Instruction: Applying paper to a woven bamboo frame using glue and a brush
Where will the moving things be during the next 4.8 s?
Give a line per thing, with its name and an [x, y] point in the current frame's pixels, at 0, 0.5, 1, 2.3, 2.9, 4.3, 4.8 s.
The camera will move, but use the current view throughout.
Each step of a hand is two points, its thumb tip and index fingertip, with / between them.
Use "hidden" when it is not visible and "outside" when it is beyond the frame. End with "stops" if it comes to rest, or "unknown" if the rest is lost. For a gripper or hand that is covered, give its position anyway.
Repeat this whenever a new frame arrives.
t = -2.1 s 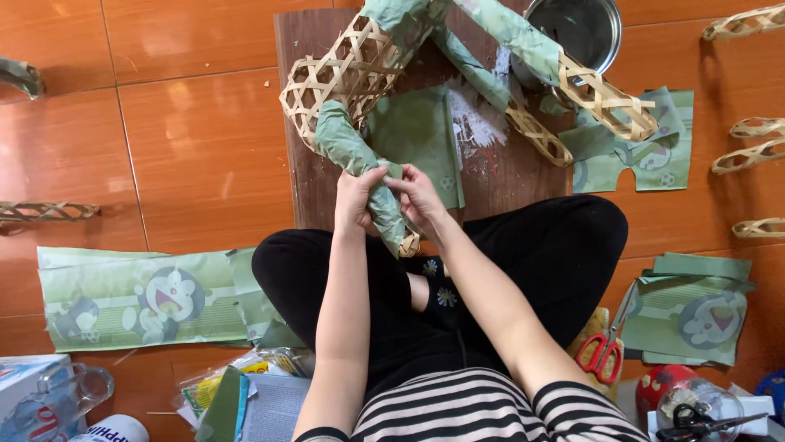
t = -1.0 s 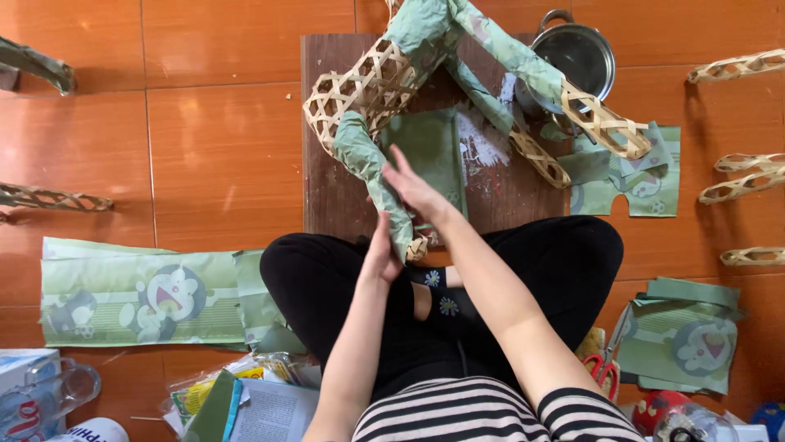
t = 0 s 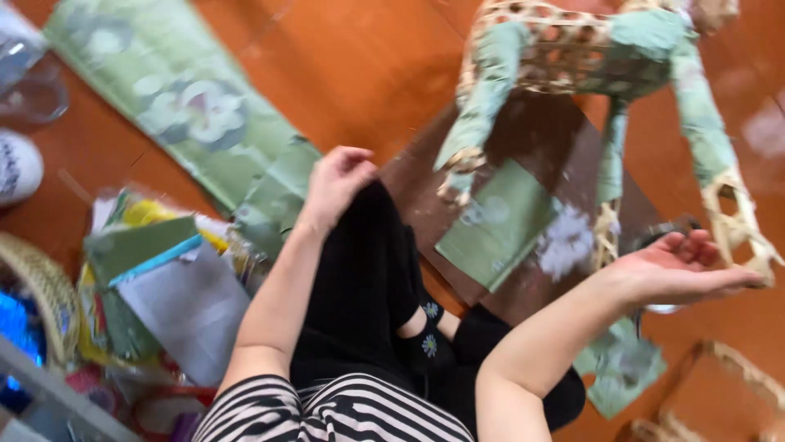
woven bamboo animal frame: [583, 52] outside stops
long green cartoon-print paper sheet: [172, 92] [172, 92] [172, 92] [172, 92] [172, 92] [207, 115] [388, 132]
dark green paper scrap: [280, 194] [280, 194] [295, 166] [256, 321] [266, 321] [266, 321] hidden
left hand: [373, 176]/[373, 152] [286, 180]/[257, 160] [293, 183]/[272, 161] [280, 278]/[271, 272] [261, 200]/[259, 198] [234, 169]/[238, 170] [469, 219]/[455, 215]
right hand: [759, 282]/[750, 243] [562, 224]/[550, 219] [524, 262]/[520, 255] [484, 285]/[486, 277] [475, 291]/[480, 284] [480, 286]/[484, 278] [469, 255]/[507, 227]

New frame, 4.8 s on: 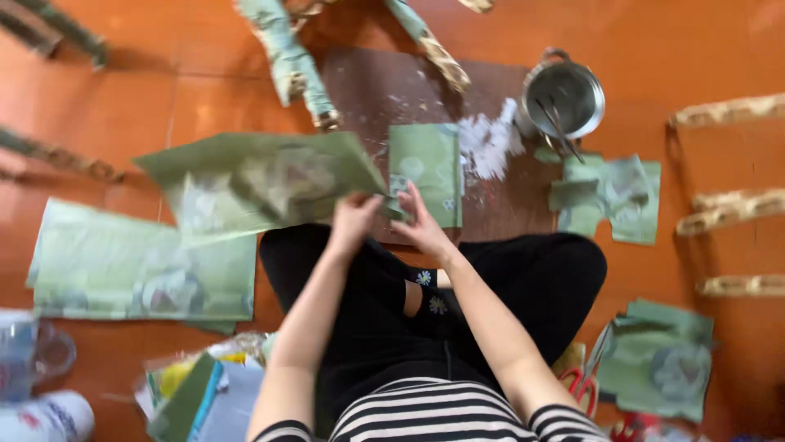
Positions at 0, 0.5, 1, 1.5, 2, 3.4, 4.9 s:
long green cartoon-print paper sheet: [267, 182] [405, 169] [414, 165] [404, 168] stops
thin dark stick glue brush: [558, 128] [558, 128] [558, 128] [547, 118] [532, 117] [500, 152] hidden
left hand: [377, 199]/[368, 204] [352, 185]/[347, 177] [336, 193]/[313, 185] [333, 194]/[310, 185] [328, 190]/[305, 183] [332, 199]/[305, 185] [330, 203]/[303, 188]
right hand: [392, 226]/[409, 183] [503, 188]/[506, 165] [397, 187]/[394, 167] [539, 133]/[542, 130] [551, 129]/[551, 122] [496, 191]/[507, 171] [529, 255]/[525, 246]

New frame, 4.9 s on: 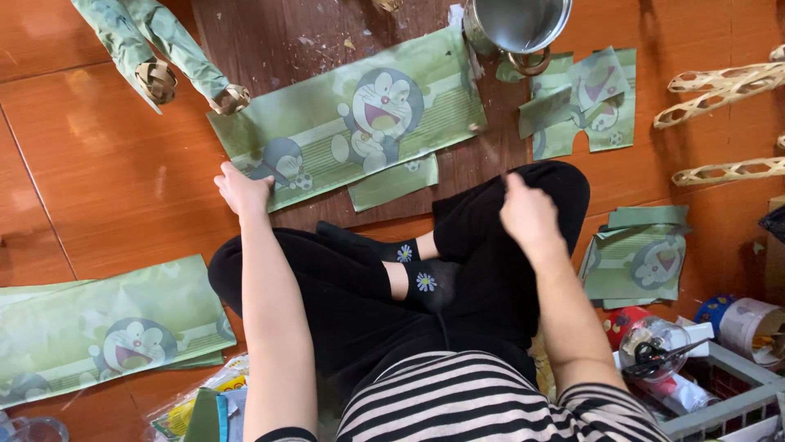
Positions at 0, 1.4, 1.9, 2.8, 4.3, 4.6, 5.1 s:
thin dark stick glue brush: hidden [360, 125] [415, 198] [242, 175] [330, 188] [464, 105] [473, 22]
left hand: [276, 181]/[238, 173] [255, 192]/[229, 177] [261, 176]/[237, 168] [239, 178]/[237, 175] [243, 157]/[235, 156] [247, 161]/[239, 157] [244, 158]/[232, 154]
right hand: [507, 197]/[502, 185] [384, 158]/[380, 148] [443, 213]/[438, 200] [320, 198]/[286, 178] [377, 194]/[372, 190] [482, 142]/[482, 129] [481, 58]/[488, 47]

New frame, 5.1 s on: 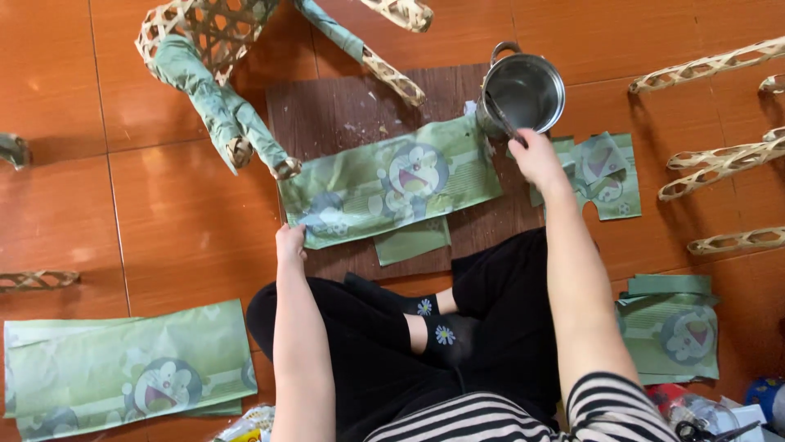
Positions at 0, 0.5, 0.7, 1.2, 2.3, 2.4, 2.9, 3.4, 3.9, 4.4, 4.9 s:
woven bamboo animal frame: [215, 27] [215, 27] [215, 27] [215, 27] [216, 94] [202, 103] [195, 131] [331, 169] [449, 171] [479, 208] [464, 208]
thin dark stick glue brush: [502, 118] [405, 208] [351, 219] [488, 156] [558, 151] [569, 151] stops
left hand: [305, 220]/[295, 217] [308, 227]/[300, 224] [305, 228]/[298, 226] [309, 226]/[299, 224] [265, 165]/[276, 164] [271, 158]/[281, 157] [346, 185]/[315, 187] [384, 230]/[363, 208] [389, 255]/[388, 223] [385, 263]/[380, 233] [357, 252]/[346, 227]
right hand: [508, 146]/[514, 139] [432, 238]/[426, 222] [382, 242]/[374, 232] [489, 205]/[484, 190] [499, 183]/[502, 161] [439, 198]/[436, 185] [300, 167]/[311, 123] [452, 264]/[446, 220] [441, 259]/[440, 228] [445, 261]/[443, 241] [472, 244]/[470, 235]

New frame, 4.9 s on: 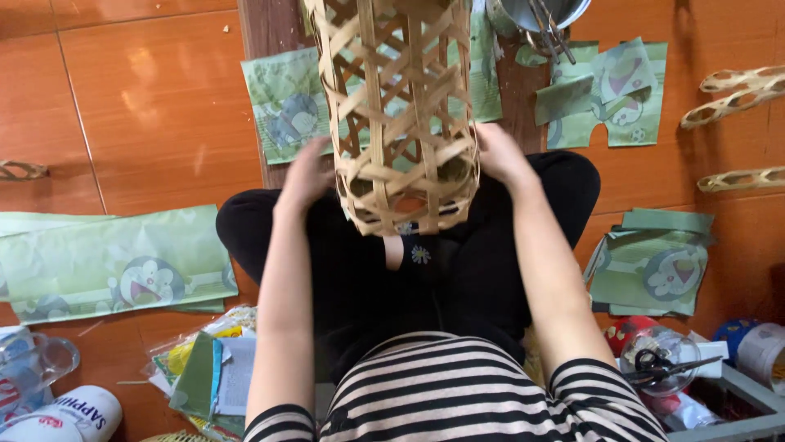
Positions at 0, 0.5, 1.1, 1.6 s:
woven bamboo animal frame: [395, 104] [390, 74] stops
long green cartoon-print paper sheet: [372, 88] [381, 113] [387, 116] [405, 120]
left hand: [329, 166]/[316, 137] [292, 137]/[266, 136] [278, 138]/[270, 136] [243, 187]/[231, 167]
right hand: [458, 157]/[457, 148] [499, 104]/[514, 101] [487, 111]/[492, 71] [589, 168]/[592, 115]

